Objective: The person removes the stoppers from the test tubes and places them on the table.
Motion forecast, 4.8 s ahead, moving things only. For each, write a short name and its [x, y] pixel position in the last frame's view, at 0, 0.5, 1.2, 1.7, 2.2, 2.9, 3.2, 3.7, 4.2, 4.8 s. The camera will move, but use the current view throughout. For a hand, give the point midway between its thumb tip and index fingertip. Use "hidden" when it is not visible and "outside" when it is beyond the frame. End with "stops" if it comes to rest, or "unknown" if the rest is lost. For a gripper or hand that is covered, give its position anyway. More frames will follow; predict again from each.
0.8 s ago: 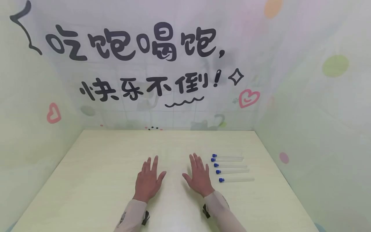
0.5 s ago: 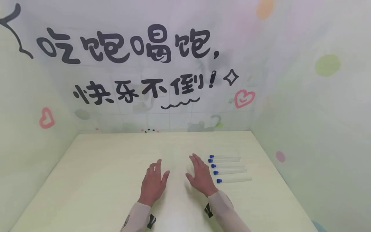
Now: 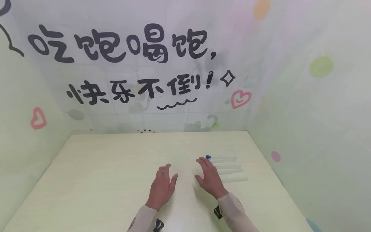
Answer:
clear test tube: [234, 180] [234, 180] [234, 180] [234, 180] [230, 175] [222, 170] [217, 168] [206, 162] [203, 160] [201, 159]
blue stopper: [216, 181] [216, 181] [216, 181] [216, 181] [216, 181] [206, 177] [200, 172] [190, 165] [185, 164] [183, 162]
left hand: [168, 169] [181, 174] [197, 178] [201, 178] [201, 177] [196, 170] [189, 169] [184, 164] [180, 161] [179, 160]
right hand: [191, 167] [207, 169] [221, 174] [226, 177] [226, 181] [217, 177] [211, 173] [201, 165] [196, 162] [194, 160]

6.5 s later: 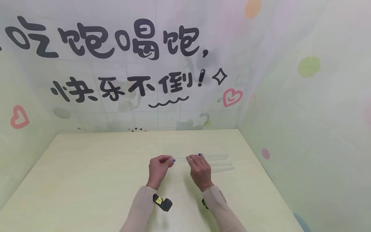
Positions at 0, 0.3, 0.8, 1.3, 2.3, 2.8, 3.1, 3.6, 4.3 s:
clear test tube: [190, 159] [190, 159] [190, 160] [189, 160] [185, 164] [184, 163] [184, 162] [191, 162] [206, 170]
blue stopper: [173, 160] [173, 160] [173, 160] [171, 161] [168, 166] [167, 164] [167, 162] [154, 164] [133, 174]
left hand: [168, 158] [168, 159] [169, 160] [166, 159] [163, 164] [162, 161] [162, 161] [148, 162] [127, 173]
right hand: [185, 158] [185, 158] [184, 160] [183, 160] [179, 163] [179, 162] [179, 162] [188, 162] [201, 170]

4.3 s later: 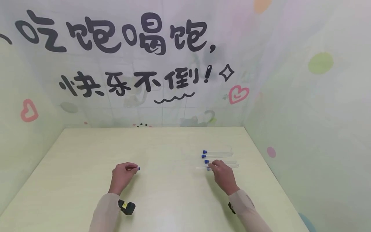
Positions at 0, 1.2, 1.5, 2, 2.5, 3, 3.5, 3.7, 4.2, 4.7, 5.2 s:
clear test tube: [211, 167] [220, 181] [220, 180] [224, 178] stops
blue stopper: [139, 168] [127, 178] [127, 179] stops
clear test tube: [234, 167] [234, 167] [234, 167] [234, 167] [234, 167] [234, 167] [234, 167] [227, 159] [225, 161] [216, 152] [207, 146]
blue stopper: [209, 169] [209, 169] [209, 169] [209, 169] [209, 169] [209, 169] [209, 169] [209, 168] [209, 171] [199, 161] [190, 154]
left hand: [133, 168] [121, 177] [121, 177] [121, 168] [139, 160] [171, 158] [186, 163] [187, 164] [181, 163] [172, 159] [167, 155]
right hand: [206, 167] [214, 180] [213, 181] [213, 172] [217, 165] [218, 166] [217, 167] [217, 167] [215, 168] [207, 161] [199, 154]

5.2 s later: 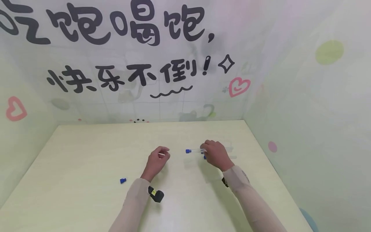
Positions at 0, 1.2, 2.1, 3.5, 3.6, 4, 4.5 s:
clear test tube: [204, 150] [184, 153] [184, 154] [183, 153] [184, 153] [190, 154] [199, 156]
blue stopper: [188, 151] [167, 152] [168, 155] [166, 153] [166, 153] [161, 153] [151, 154]
left hand: [164, 152] [165, 152] [165, 154] [162, 152] [162, 152] [156, 153] [146, 153]
right hand: [198, 150] [179, 150] [180, 151] [178, 151] [178, 151] [186, 153] [193, 155]

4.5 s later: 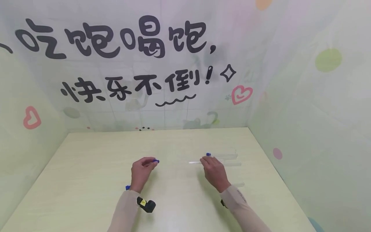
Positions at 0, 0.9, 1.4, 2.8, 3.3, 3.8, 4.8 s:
clear test tube: [203, 162] [214, 169] [219, 171] [224, 176] [229, 164] stops
blue stopper: [157, 161] [142, 165] [137, 168] [134, 173] [135, 169] stops
left hand: [151, 160] [137, 164] [131, 168] [129, 173] [127, 168] [144, 156] [182, 165]
right hand: [198, 162] [209, 167] [216, 171] [220, 174] [220, 174] [223, 163] [221, 164]

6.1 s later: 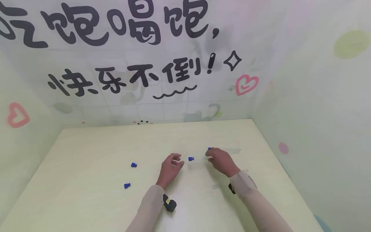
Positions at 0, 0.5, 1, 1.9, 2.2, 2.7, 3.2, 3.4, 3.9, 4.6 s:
clear test tube: [208, 157] [200, 154] [193, 154] [191, 152] [189, 151] [188, 151] [188, 150] [188, 150] [189, 150] [199, 153]
blue stopper: [191, 159] [182, 156] [175, 155] [173, 154] [172, 153] [170, 152] [171, 150] [171, 150] [168, 151] [155, 152]
left hand: [177, 158] [173, 155] [171, 154] [168, 153] [167, 152] [164, 151] [165, 150] [165, 149] [163, 151] [151, 153]
right hand: [202, 158] [195, 155] [188, 155] [187, 150] [187, 149] [184, 149] [185, 149] [185, 149] [186, 150] [197, 153]

